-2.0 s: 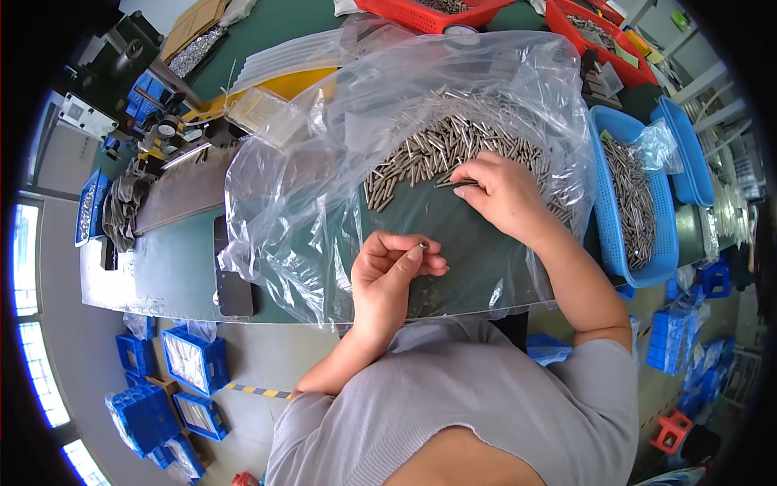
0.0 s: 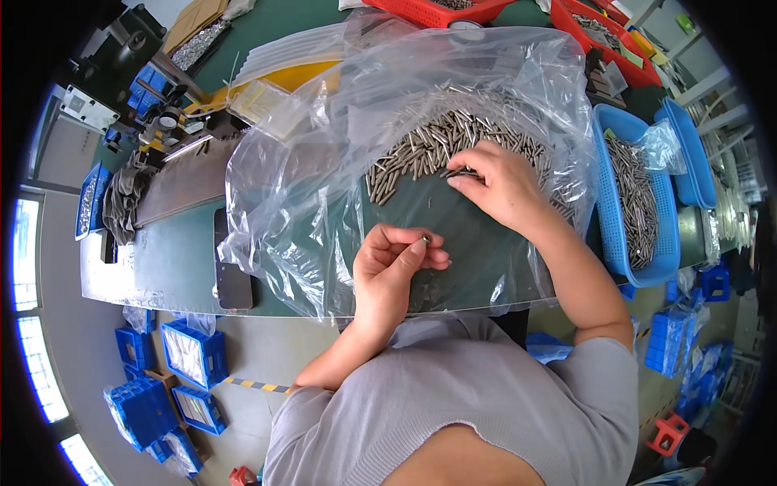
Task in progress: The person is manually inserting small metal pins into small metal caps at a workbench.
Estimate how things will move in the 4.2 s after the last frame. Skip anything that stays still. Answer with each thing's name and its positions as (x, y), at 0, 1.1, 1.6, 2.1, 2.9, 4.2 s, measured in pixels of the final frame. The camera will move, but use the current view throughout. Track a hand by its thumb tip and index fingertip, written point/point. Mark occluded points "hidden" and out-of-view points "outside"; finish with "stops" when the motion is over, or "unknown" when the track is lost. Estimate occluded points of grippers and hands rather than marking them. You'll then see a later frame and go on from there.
small metal cap: hidden (427, 238) (423, 239) (425, 239) (449, 252) (429, 220)
small metal pin: (454, 174) (428, 235) (430, 228) hidden hidden hidden
small metal pin: hidden hidden hidden hidden (441, 190) (433, 215)
right hand: (458, 182)/(460, 170) (431, 232)/(430, 223) (435, 215)/(436, 214) (470, 177)/(472, 166) (458, 188)/(461, 181) (441, 211)/(442, 215)

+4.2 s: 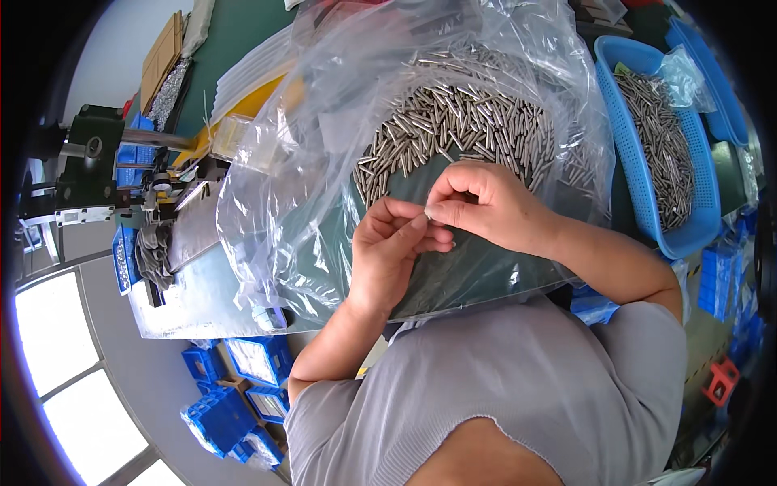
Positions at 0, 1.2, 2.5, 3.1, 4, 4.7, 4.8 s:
small metal cap: (427, 217) (437, 204) hidden (439, 210) (438, 215) (439, 199) (434, 201)
small metal pin: (429, 214) (443, 192) (508, 134) hidden hidden hidden hidden
small metal pin: hidden hidden (470, 177) (457, 190) (437, 211) (437, 196) (433, 198)
right hand: (435, 208)/(440, 210) (451, 177)/(445, 181) (502, 97)/(494, 107) (459, 187)/(465, 177) (443, 206)/(446, 202) (444, 195)/(445, 192) (443, 197)/(443, 196)

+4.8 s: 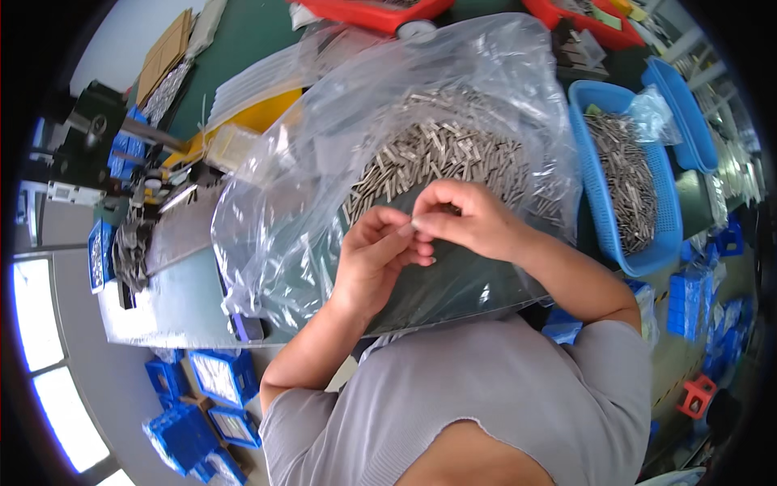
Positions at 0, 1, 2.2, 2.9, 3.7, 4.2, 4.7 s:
small metal cap: (413, 226) hidden hidden (432, 273) (412, 242) (409, 240) (405, 237)
pile of metal pins: (443, 158) (443, 158) (426, 158) (445, 156) (438, 157) stops
left hand: (403, 226)/(407, 223) (439, 270)/(440, 264) unknown
right hand: (421, 223)/(421, 222) (599, 165)/(599, 144) (426, 181)/(423, 171) (426, 191)/(425, 183) (431, 225)/(428, 221) (425, 218)/(416, 224) (422, 227)/(415, 230)

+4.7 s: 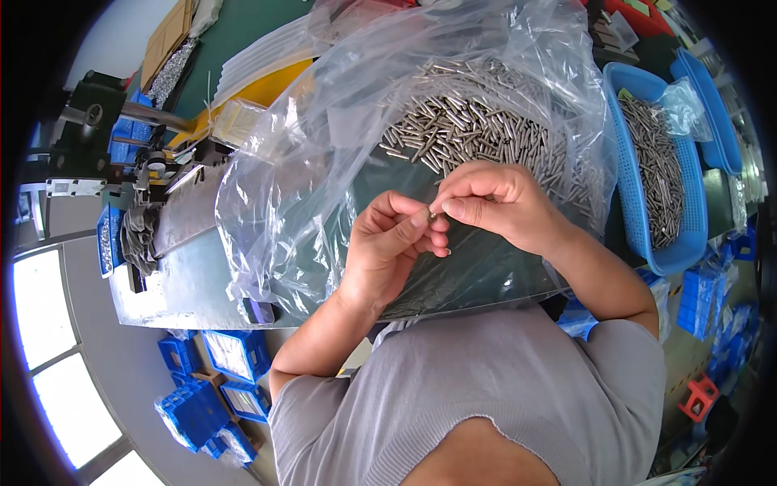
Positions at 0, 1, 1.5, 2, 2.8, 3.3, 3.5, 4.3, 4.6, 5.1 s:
small metal cap: (431, 215) (394, 193) (403, 195) (430, 211) (427, 209) (429, 213) (433, 212) (424, 205) (425, 211) (421, 207)
small metal pin: (435, 211) (476, 170) hidden hidden hidden hidden hidden hidden hidden hidden
small metal pin: hidden hidden hidden hidden hidden (445, 183) (441, 203) (426, 202) hidden hidden
left hand: (418, 211)/(422, 213) (382, 197)/(388, 193) (389, 200)/(395, 192) (415, 212)/(420, 208) (412, 209)/(417, 206) (416, 212)/(421, 208) (420, 213)/(426, 208) (411, 206)/(414, 205) (413, 210)/(414, 208) (407, 207)/(410, 204)
right hand: (451, 205)/(442, 208) (482, 140)/(468, 148) (440, 201)/(443, 193) (443, 198)/(439, 199) (463, 176)/(460, 162) (456, 187)/(460, 179) (453, 193)/(452, 190) (442, 204)/(433, 196) (460, 167)/(455, 169) (446, 191)/(447, 186)

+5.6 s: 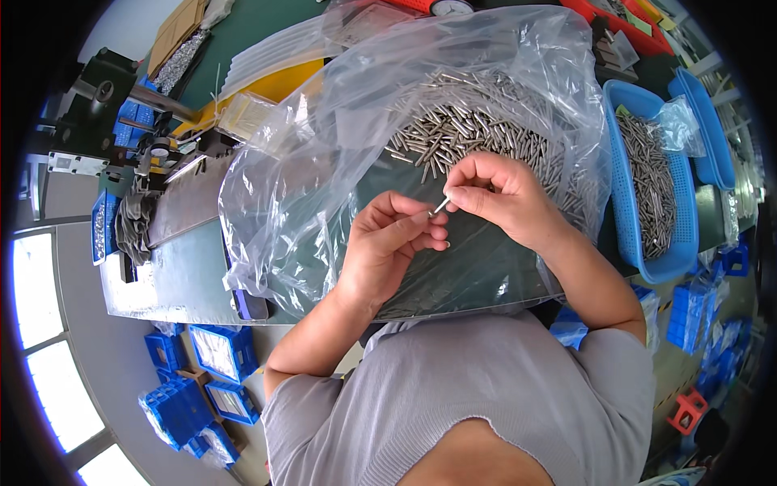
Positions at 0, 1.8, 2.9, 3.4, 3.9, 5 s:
right hand: (454, 195)/(451, 192) (461, 197)/(463, 192) (468, 178)/(469, 184) (444, 179)/(430, 168) (463, 198)/(457, 187) (443, 190)/(445, 191)

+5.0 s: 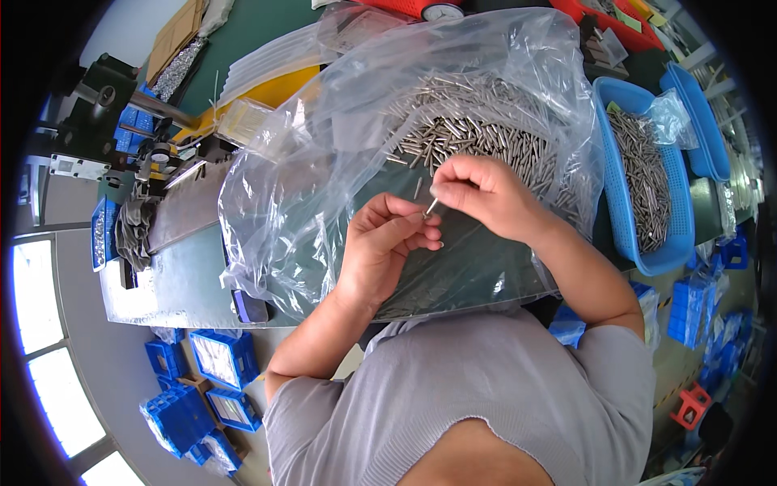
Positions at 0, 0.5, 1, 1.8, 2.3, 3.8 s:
small metal pin: (418, 188) (419, 192) (431, 208) (475, 172) hidden hidden
small metal pin: hidden hidden hidden hidden (437, 191) (434, 216)
right hand: (438, 190)/(440, 192) (441, 190)/(431, 182) (447, 197)/(455, 193) (479, 148)/(475, 164) (446, 195)/(455, 185) (445, 214)/(450, 211)

